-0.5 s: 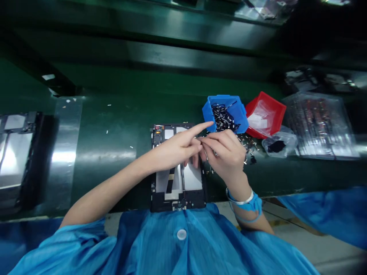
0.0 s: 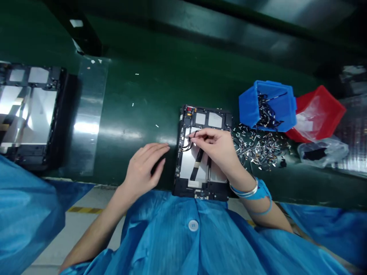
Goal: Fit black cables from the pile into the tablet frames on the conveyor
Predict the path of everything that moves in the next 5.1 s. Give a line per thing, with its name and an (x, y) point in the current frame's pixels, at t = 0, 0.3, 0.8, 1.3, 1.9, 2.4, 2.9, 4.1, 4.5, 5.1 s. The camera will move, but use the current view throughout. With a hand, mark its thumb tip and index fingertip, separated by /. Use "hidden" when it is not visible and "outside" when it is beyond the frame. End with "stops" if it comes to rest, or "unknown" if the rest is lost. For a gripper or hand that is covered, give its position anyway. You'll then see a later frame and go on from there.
black tablet frame with silver panels: (204, 153) (204, 153) (204, 153) (204, 153) (207, 152) (214, 98) (205, 13) stops
thin black cable: (189, 144) (186, 145) (188, 143) (189, 143) (190, 143) (191, 78) hidden hidden hidden hidden
left hand: (164, 160)/(171, 150) (167, 163)/(179, 152) (166, 159)/(179, 152) (166, 160)/(183, 153) (175, 175)/(180, 161) (175, 114)/(171, 94) unknown
right hand: (190, 139)/(188, 140) (190, 139)/(186, 138) (204, 140)/(199, 131) (197, 150)/(189, 142) (225, 160)/(229, 143) (270, 164)/(259, 153) (278, 171)/(273, 174) (291, 169)/(283, 167) (286, 168)/(282, 169) (275, 169)/(274, 167)

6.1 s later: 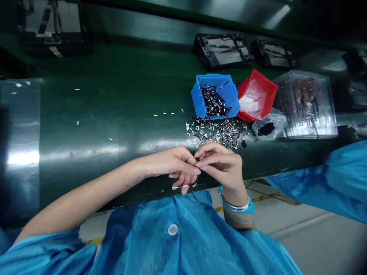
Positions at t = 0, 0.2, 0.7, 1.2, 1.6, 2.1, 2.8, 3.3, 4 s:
thin black cable: (197, 161) (197, 162) (196, 163) (195, 167) (191, 165) (190, 160) (189, 151) (197, 137) (199, 133)
left hand: (207, 177)/(192, 185) (206, 178)/(190, 185) (200, 176)/(197, 189) (199, 176)/(192, 187) (192, 173)/(189, 183) (187, 164)/(188, 176) (186, 152)/(183, 167) (185, 145)/(185, 151) (191, 139)/(190, 138)
right hand: (199, 165)/(196, 167) (202, 165)/(196, 169) (196, 168)/(195, 168) (199, 166)/(192, 171) (193, 165)/(190, 166) (191, 159)/(190, 161) (192, 152)/(190, 154) (206, 139)/(205, 138) (207, 133)/(199, 128)

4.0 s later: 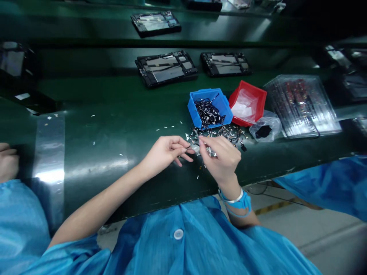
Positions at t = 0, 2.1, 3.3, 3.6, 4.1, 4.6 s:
black tablet frame with silver panels: (166, 67) (152, 58) (160, 155) stops
thin black cable: (195, 144) (196, 145) (137, 160) (137, 161) (139, 158) (139, 160)
left hand: (189, 149)/(189, 148) (131, 49)/(132, 52) (134, 184)/(135, 169) (132, 183)/(133, 170) (132, 183)/(138, 169) (132, 183)/(139, 165)
right hand: (202, 143)/(194, 140) (207, 139)/(197, 143) (138, 156)/(138, 151) (135, 157)/(137, 151) (140, 152)/(138, 150) (140, 152)/(136, 153)

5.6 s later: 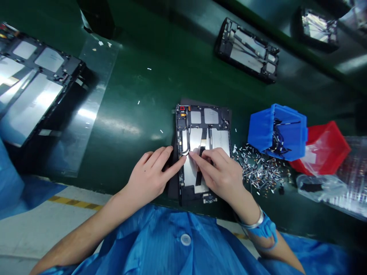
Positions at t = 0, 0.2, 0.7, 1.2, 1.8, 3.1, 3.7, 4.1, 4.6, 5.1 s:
black tablet frame with silver panels: (202, 154) (202, 154) (202, 154) (202, 154) (177, 114) outside stops
black tablet frame with silver panels: (248, 50) (248, 50) (248, 50) (248, 50) (248, 50) (232, 32) (279, 57) (211, 164) (224, 177) (204, 164)
thin black cable: (188, 148) (188, 148) (188, 148) (190, 150) (167, 89) hidden hidden hidden hidden hidden
left hand: (167, 165)/(184, 157) (167, 165)/(183, 157) (166, 165)/(180, 152) (167, 168)/(174, 143) (155, 135)/(143, 108) outside (230, 79)/(235, 69) (186, 193)/(183, 181) (213, 148)/(218, 134) (212, 128)/(215, 118)
right hand: (203, 159)/(191, 152) (203, 157)/(191, 150) (204, 148)/(191, 138) (237, 159)/(236, 144) (239, 171)/(245, 145) (218, 171)/(212, 158) (225, 165)/(216, 163) (259, 213)/(248, 204) (267, 203)/(258, 196) (274, 194)/(263, 189)

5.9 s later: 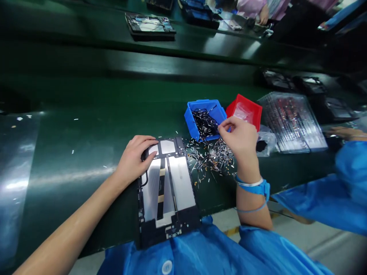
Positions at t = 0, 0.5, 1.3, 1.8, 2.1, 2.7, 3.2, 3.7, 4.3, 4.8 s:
thin black cable: (217, 128) (232, 122) (183, 146) (198, 140) (183, 150) (175, 161) (144, 182) (144, 182) (147, 179) (147, 179)
left hand: (155, 150)/(159, 144) (153, 147)/(161, 144) (182, 149)/(185, 154) (183, 150)/(187, 136) (179, 154)/(193, 138) (166, 166)/(170, 139) (122, 209)/(130, 193) (125, 210)/(138, 193) (126, 208)/(142, 191) (128, 207)/(144, 190)
right hand: (220, 126)/(219, 127) (232, 123)/(228, 126) (187, 148)/(181, 147) (204, 139)/(197, 135) (186, 151)/(183, 154) (181, 156)/(175, 159) (142, 178)/(143, 171) (144, 176)/(143, 172) (159, 178)/(148, 176) (158, 179)/(147, 177)

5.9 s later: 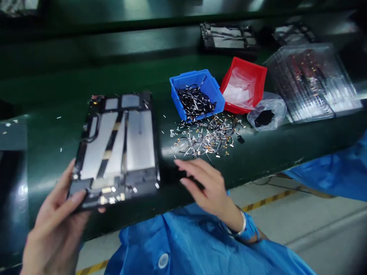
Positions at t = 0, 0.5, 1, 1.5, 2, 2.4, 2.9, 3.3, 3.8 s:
black tablet frame with silver panels: (116, 149) (100, 60) (100, 60) (100, 60) (100, 60) hidden hidden hidden hidden
right hand: (185, 177)/(175, 161) (252, 148)/(248, 147) (246, 144)/(243, 145) (246, 150)/(243, 152) (210, 146)/(207, 148) (210, 149)/(205, 148) (213, 151)/(203, 148) (208, 151)/(204, 152) (220, 153)/(217, 159)

